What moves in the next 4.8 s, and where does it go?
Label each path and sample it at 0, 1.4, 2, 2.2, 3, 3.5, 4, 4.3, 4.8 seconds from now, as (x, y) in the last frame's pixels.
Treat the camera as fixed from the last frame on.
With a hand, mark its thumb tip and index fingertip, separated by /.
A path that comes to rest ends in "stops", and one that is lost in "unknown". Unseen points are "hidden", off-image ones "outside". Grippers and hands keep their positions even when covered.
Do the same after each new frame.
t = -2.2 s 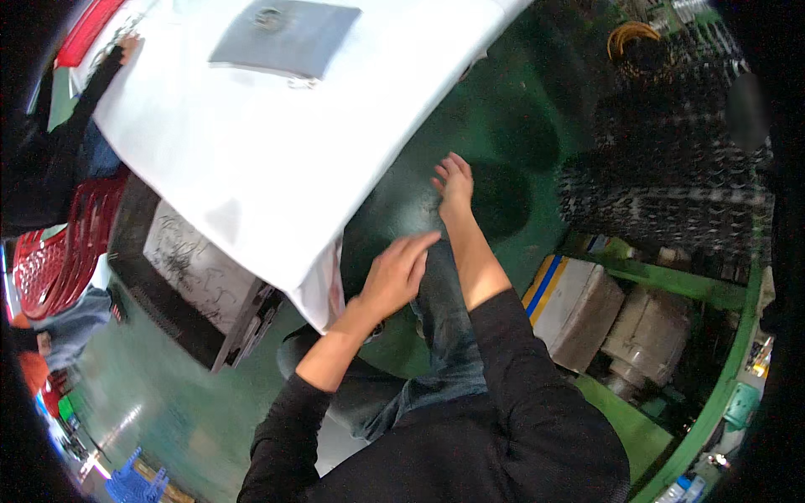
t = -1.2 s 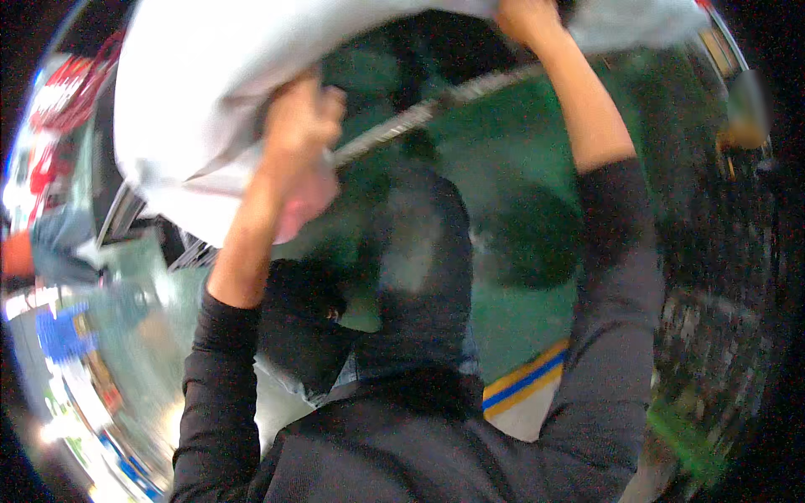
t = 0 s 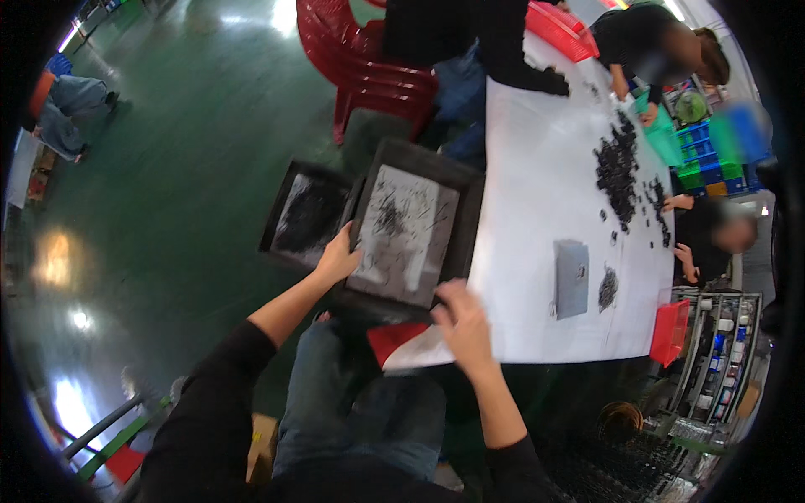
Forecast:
dark plastic crate with paper liner and scattered hooks: (409, 229) (397, 241) (399, 243) (402, 240) (407, 240) (248, 244) (203, 297) (202, 311) (197, 285)
dark plastic crate full of metal hooks: hidden hidden hidden hidden hidden (392, 236) (396, 242) (397, 261) (345, 319)
left hand: (361, 251)/(348, 221) (345, 259)/(341, 238) (347, 260)/(339, 241) (348, 259)/(340, 239) (350, 269)/(343, 246) (206, 301)/(204, 284) (189, 357)/(185, 347) (189, 369)/(185, 360) (181, 340)/(176, 329)
right hand: (439, 314)/(444, 293) (475, 306)/(496, 293) (492, 272)/(513, 258) (517, 220)/(538, 213) (458, 268)/(478, 251) (359, 315)/(347, 330) (408, 292)/(407, 293) (418, 319)/(421, 315) (399, 375)/(400, 365)

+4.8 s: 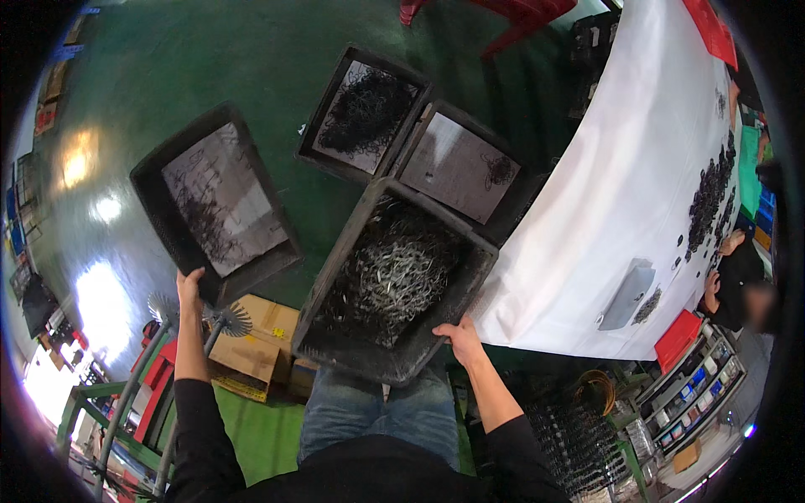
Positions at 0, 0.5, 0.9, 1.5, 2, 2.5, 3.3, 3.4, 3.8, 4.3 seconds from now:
dark plastic crate with paper liner and scattered hooks: (216, 205) (342, 113) (358, 107) stops
dark plastic crate full of metal hooks: (396, 279) (404, 313) (405, 315) (410, 322) (407, 329) (419, 277) (468, 174) (466, 172) (461, 166) (461, 163)
dark numbered crate with paper liner and small clump of hooks: (463, 170) (463, 170) (463, 170) (463, 171) (461, 155) (221, 107) (188, 263) (199, 265) (238, 265) (267, 279)
left hand: (202, 269)/(195, 254) (285, 145)/(284, 125) (338, 101)/(338, 77) (416, 148)/(400, 127) (379, 130)/(363, 116) (149, 190)/(145, 188) (201, 334)/(203, 328) (214, 339)/(215, 332) (247, 342)/(249, 336) (277, 355)/(278, 346)
right hand: (437, 330)/(439, 315) (443, 369)/(451, 354) (435, 373)/(442, 358) (428, 378)/(432, 366) (434, 375)/(439, 358) (459, 329)/(465, 305) (510, 210)/(513, 198) (505, 207)/(508, 196) (497, 198)/(504, 192) (424, 150)/(440, 129)

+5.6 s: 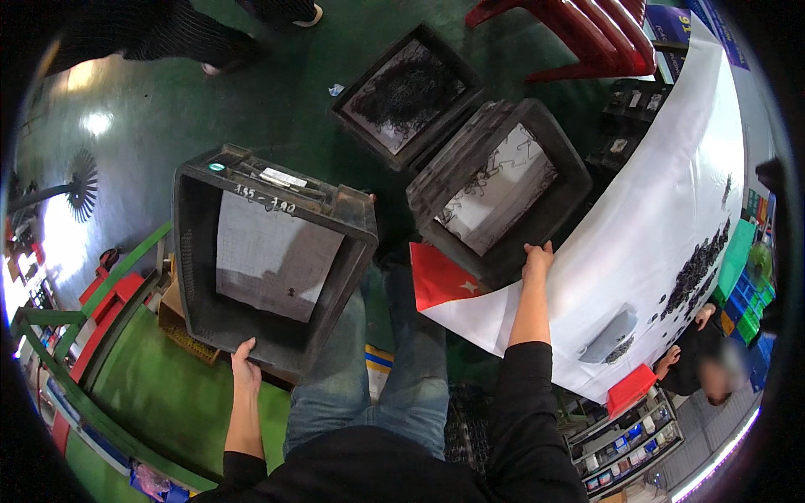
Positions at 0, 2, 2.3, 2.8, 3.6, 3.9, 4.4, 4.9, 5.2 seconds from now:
dark plastic crate with paper liner and scattered hooks: (503, 191) (468, 148) (468, 148) hidden hidden hidden hidden hidden hidden
dark numbered crate with paper liner and small clump of hooks: (270, 262) (532, 205) (528, 203) (541, 204) stops
gray-blue rectangular pad: (609, 336) (609, 336) (609, 336) (609, 336) (559, 356) (457, 394) (435, 383) (468, 390) (472, 388)
dense pile of small wire hooks: (619, 350) (619, 350) (619, 350) (619, 350) (598, 305) (537, 238) (490, 186) stops
left hand: (248, 340)/(247, 333) (475, 206)/(490, 163) (469, 201)/(481, 161) (559, 256)/(595, 221) (556, 342)/(549, 319) (449, 387)/(439, 361) (419, 378)/(412, 353) (465, 393)/(460, 369) (475, 391)/(471, 365)
right hand: (526, 247)/(542, 238) (473, 295)/(474, 265) (475, 291)/(469, 264) (563, 335)/(582, 328) (610, 311)/(621, 304) (570, 254)/(589, 239) (641, 303)/(649, 308) (594, 275)/(618, 266) (550, 292)/(566, 263)

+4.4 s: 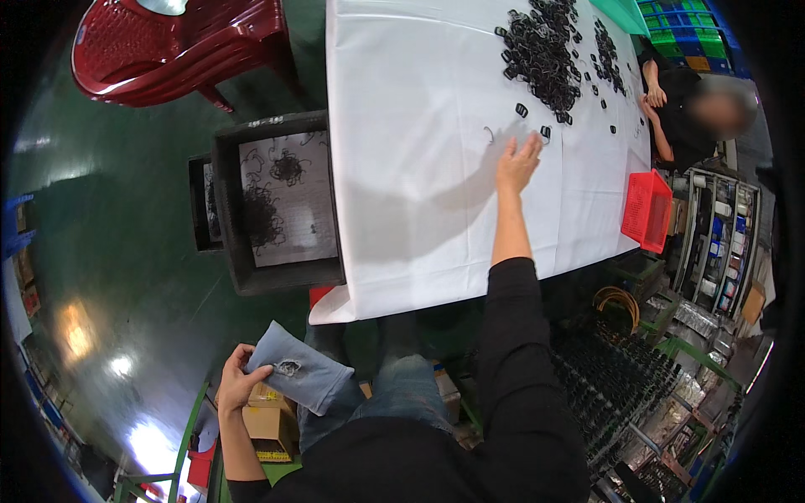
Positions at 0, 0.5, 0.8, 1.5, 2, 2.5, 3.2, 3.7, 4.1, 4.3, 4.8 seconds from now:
gray-blue rectangular pad: (298, 368) (329, 362) (320, 358) (537, 200) (537, 200) (537, 200) (537, 200) (537, 200) (456, 188) (463, 201) (459, 208)
loose pile of small wire hooks: outside outside outside outside outside outside (349, 162) (270, 221) stops
left hand: (272, 369)/(260, 355) (303, 364)/(288, 349) (294, 359)/(279, 342) (383, 70)/(371, 43) (376, 63)/(367, 30) (379, 61)/(370, 27) (218, 189)/(202, 176) (223, 313)/(215, 296) (221, 293)/(213, 272) (280, 240)/(274, 210) (456, 234)/(483, 216)
right hand: (507, 137)/(530, 130) (383, 183)/(395, 152) (309, 247)/(305, 217) (551, 126)/(565, 111) outside outside (340, 173)/(325, 140) (414, 184)/(446, 145) (439, 225)/(472, 176) (439, 235)/(479, 182) (605, 471)/(621, 479)

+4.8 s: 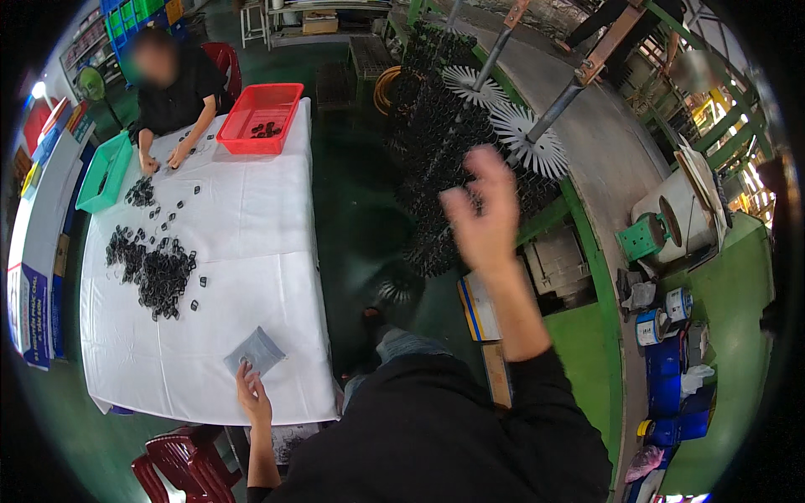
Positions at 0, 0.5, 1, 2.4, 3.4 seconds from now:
metal rack hung with black buckles: (472, 201) (487, 183) (506, 191) hidden (98, 389)
left hand: (254, 378)/(242, 362) (258, 332)/(244, 317) (284, 321)/(271, 308) (250, 364)/(247, 377) (247, 501)/outside
right hand: (455, 202)/(477, 162) (541, 93)/(540, 89) (560, 98)/(557, 99) unknown

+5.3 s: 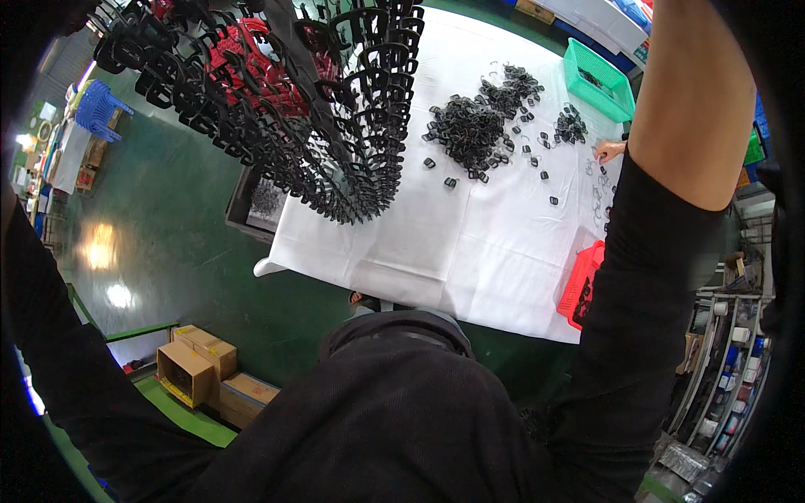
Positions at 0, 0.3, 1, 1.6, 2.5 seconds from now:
strand of black buckles on hooks: hidden hidden outside (519, 112) (632, 133)

